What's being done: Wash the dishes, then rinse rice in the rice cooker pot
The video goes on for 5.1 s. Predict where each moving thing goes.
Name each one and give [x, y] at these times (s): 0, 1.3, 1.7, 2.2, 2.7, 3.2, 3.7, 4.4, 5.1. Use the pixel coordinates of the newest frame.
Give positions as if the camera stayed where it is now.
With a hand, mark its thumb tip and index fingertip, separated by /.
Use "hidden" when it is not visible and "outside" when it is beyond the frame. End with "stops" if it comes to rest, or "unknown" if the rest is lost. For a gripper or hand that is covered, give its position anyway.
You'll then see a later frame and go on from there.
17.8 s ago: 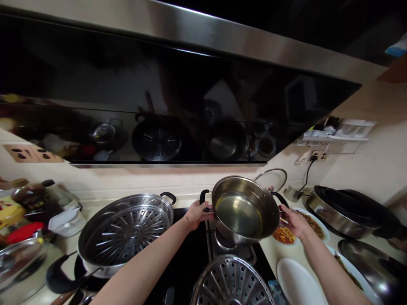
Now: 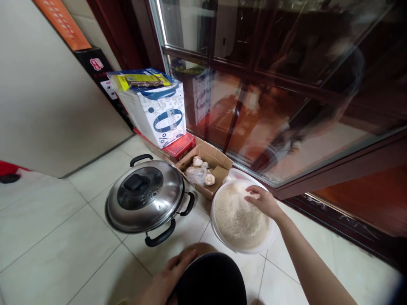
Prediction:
clear plastic measuring cup: [245, 200] [241, 206] [252, 198] [192, 237] [246, 201] [237, 205] [246, 203] [194, 235] [250, 202]
right hand: [247, 196]/[248, 193] [246, 204]/[245, 203] [260, 199]/[257, 195] [206, 253]/[192, 244] [246, 204]/[248, 192] [236, 208]/[241, 200] [252, 203]/[252, 200] [205, 255]/[192, 245] [247, 202]/[252, 190]

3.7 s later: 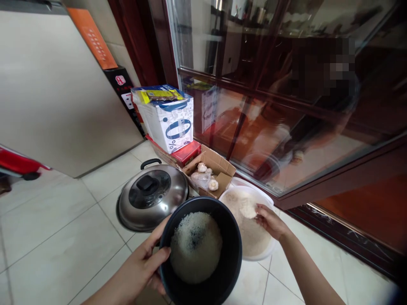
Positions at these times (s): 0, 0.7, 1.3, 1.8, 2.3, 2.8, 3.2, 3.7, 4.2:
black rice cooker pot: [200, 252] [197, 253] [198, 256] [199, 256] [198, 258] stops
clear plastic measuring cup: [248, 208] [200, 230] [252, 208] [250, 212] [253, 210] [245, 210] [244, 211] [248, 210] [246, 208]
left hand: [179, 243]/[171, 218] [175, 247]/[169, 218] [178, 247]/[170, 220] [179, 248]/[170, 220] [178, 249]/[171, 223] [178, 251]/[170, 223] stops
right hand: [254, 208]/[255, 207] [210, 249]/[199, 238] [249, 208]/[254, 197] [248, 210]/[252, 203] [250, 209]/[256, 201] [250, 209]/[249, 208] [253, 211]/[250, 209] [246, 216]/[251, 203] [253, 210]/[252, 207]

